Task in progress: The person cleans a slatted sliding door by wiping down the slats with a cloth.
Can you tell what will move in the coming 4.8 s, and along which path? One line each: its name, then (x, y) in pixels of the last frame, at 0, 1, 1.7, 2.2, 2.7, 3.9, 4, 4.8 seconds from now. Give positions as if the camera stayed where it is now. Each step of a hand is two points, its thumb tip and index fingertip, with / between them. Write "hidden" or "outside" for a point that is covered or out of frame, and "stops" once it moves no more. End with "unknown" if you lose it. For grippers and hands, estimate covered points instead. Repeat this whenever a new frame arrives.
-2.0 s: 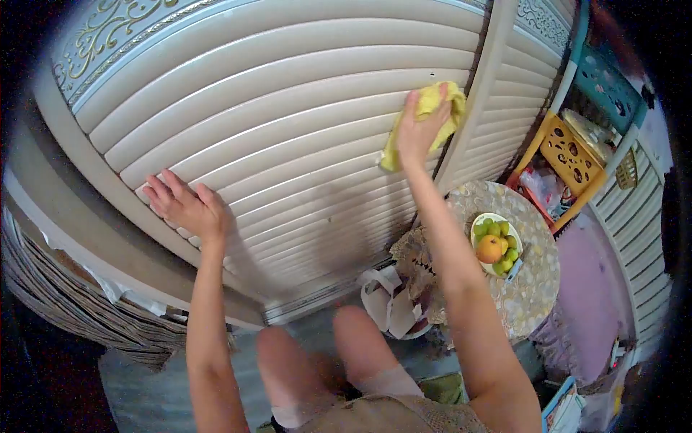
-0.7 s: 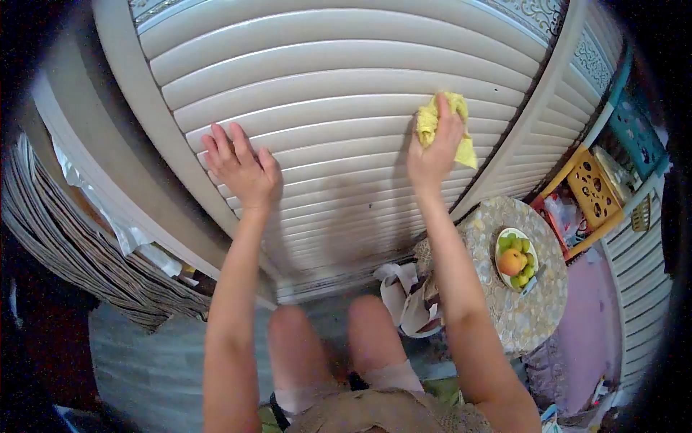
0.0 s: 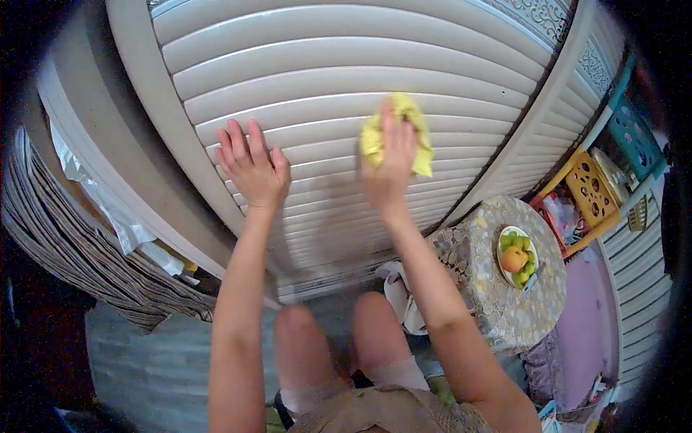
yellow cloth: (397, 132) (407, 142) (337, 132) (325, 203) (252, 224) (302, 147) (313, 145) (444, 153)
right hand: (364, 143)/(388, 105) (385, 137)/(416, 99) (313, 162)/(315, 120) (360, 159)/(318, 141) (283, 241)/(284, 205) (435, 182)/(438, 156) (440, 185)/(445, 160) (453, 191)/(467, 170)

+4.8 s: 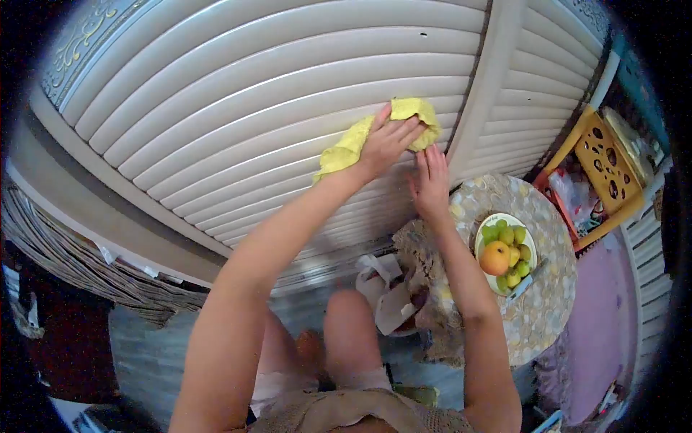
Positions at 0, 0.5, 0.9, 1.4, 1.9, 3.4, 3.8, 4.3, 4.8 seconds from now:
yellow cloth: (381, 132) (379, 134) (377, 134) (403, 129) (416, 137) (202, 160) (269, 125) (238, 142) (172, 188)
left hand: (408, 141)/(424, 124) (393, 150)/(418, 133) (386, 148)/(408, 130) (408, 146)/(429, 129) (408, 147)/(428, 130) (216, 171)/(207, 151) (270, 142)/(272, 121) (244, 164)/(241, 145) (193, 191)/(176, 180)

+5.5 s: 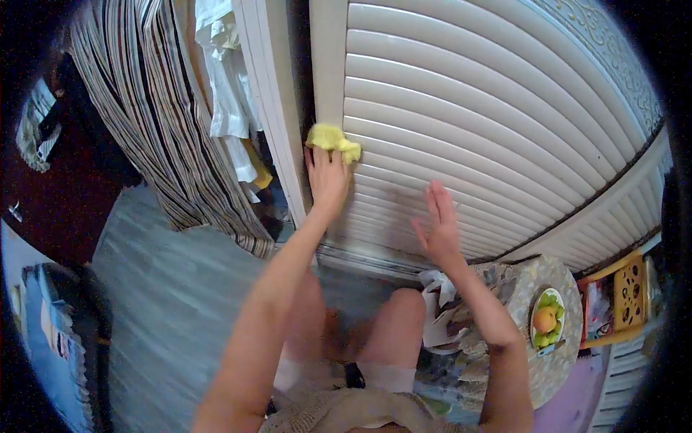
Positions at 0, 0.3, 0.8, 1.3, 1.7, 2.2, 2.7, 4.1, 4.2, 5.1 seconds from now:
yellow cloth: (333, 143) (334, 87) (347, 163) (385, 196) (392, 229) (398, 243) (385, 224) (462, 152) (429, 147) (495, 163)
left hand: (346, 159)/(333, 143) (348, 102)/(339, 76) (352, 156)/(354, 149) (378, 187)/(367, 158) (364, 196)/(365, 186) (371, 196)/(361, 202) (386, 200)/(388, 205) (361, 173)/(360, 143) (362, 175)/(361, 147) (361, 181)/(366, 156)
right hand: (418, 221)/(431, 188) (399, 218)/(410, 183) (359, 208)/(383, 169) (416, 187)/(411, 180) (452, 185)/(450, 172) (440, 230)/(459, 235) (412, 223)/(386, 234) (424, 152)/(452, 137) (406, 161)/(425, 140) (463, 167)/(487, 146)

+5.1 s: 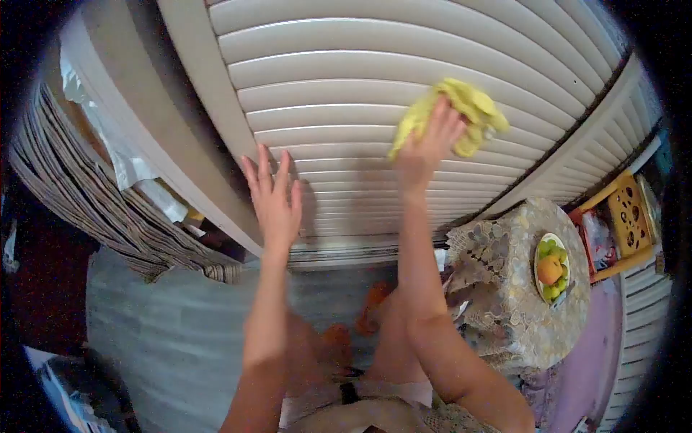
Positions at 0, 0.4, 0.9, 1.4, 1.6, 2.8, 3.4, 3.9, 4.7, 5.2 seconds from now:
yellow cloth: (452, 114) (470, 103) (473, 93) (478, 115) (404, 124) (477, 141) (498, 159) (500, 165) (525, 153) (452, 142)
left hand: (294, 182)/(289, 151) (296, 183)/(290, 151) (300, 183)/(290, 151) (305, 185)/(290, 151) (317, 181)/(305, 148) (334, 190)/(345, 162) (343, 186)/(351, 160) (366, 173)/(375, 149) (357, 192)/(375, 162) (348, 193)/(363, 171)
right hand: (413, 128)/(437, 95) (444, 104)/(469, 76) (446, 88)/(463, 66) (461, 112)/(490, 97) (376, 141)/(397, 120) (466, 138)/(488, 130) (496, 152)/(515, 150) (499, 160)/(513, 160) (523, 147)/(533, 140) (425, 138)/(445, 126)

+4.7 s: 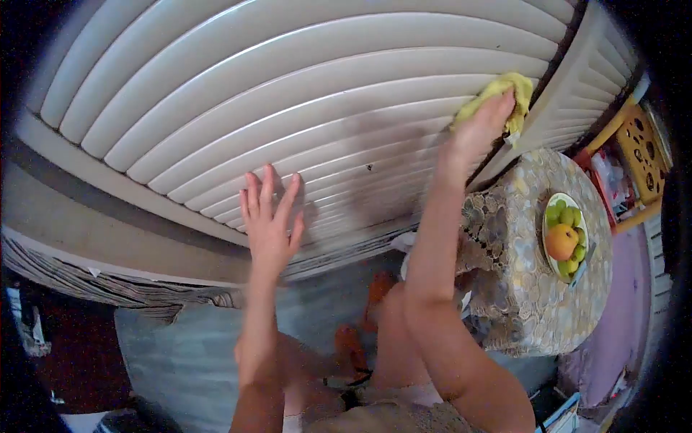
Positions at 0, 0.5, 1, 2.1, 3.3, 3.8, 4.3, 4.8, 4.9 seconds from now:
yellow cloth: (500, 104) (391, 120) (286, 160) (251, 187) (214, 191) (212, 218) (216, 217) (231, 214) (232, 209)
left hand: (296, 214)/(299, 177) (283, 220)/(290, 193) (259, 229)/(260, 213) (210, 227)/(205, 218) (196, 231)/(194, 228) (193, 236)/(187, 229) (194, 237)/(183, 228) (201, 230)/(190, 223) (202, 230)/(190, 223)
right hand: (494, 97)/(508, 84) (354, 127)/(377, 102) (267, 184)/(269, 160) (247, 213)/(233, 194) (218, 219)/(202, 207) (203, 236)/(204, 216) (210, 241)/(209, 219) (224, 229)/(223, 215) (224, 230)/(223, 216)

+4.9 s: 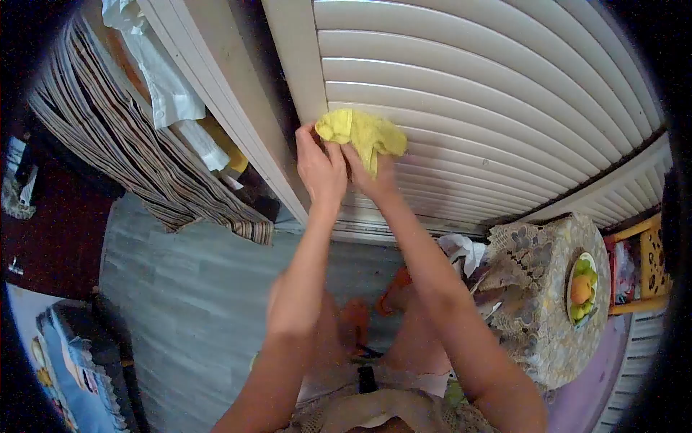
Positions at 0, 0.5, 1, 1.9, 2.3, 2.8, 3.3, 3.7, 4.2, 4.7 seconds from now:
yellow cloth: (362, 134) (358, 120) (356, 117) (366, 100) (364, 112) (374, 106) (438, 132) (437, 136) (438, 134) (470, 145)
left hand: (328, 136)/(316, 124) (329, 132)/(319, 126) (329, 133)/(321, 125) (327, 130)/(322, 119) (325, 130)/(321, 120) (328, 134)/(324, 116) (352, 137)/(349, 105) (351, 141)/(350, 107) unknown
right hand: (345, 148)/(347, 136) (335, 133)/(336, 122) (334, 134)/(337, 121) (336, 125)/(332, 107) (334, 132)/(332, 110) (348, 130)/(347, 109) (399, 146)/(414, 124) (404, 145)/(426, 127) (407, 147)/(423, 125) (437, 141)/(464, 130)

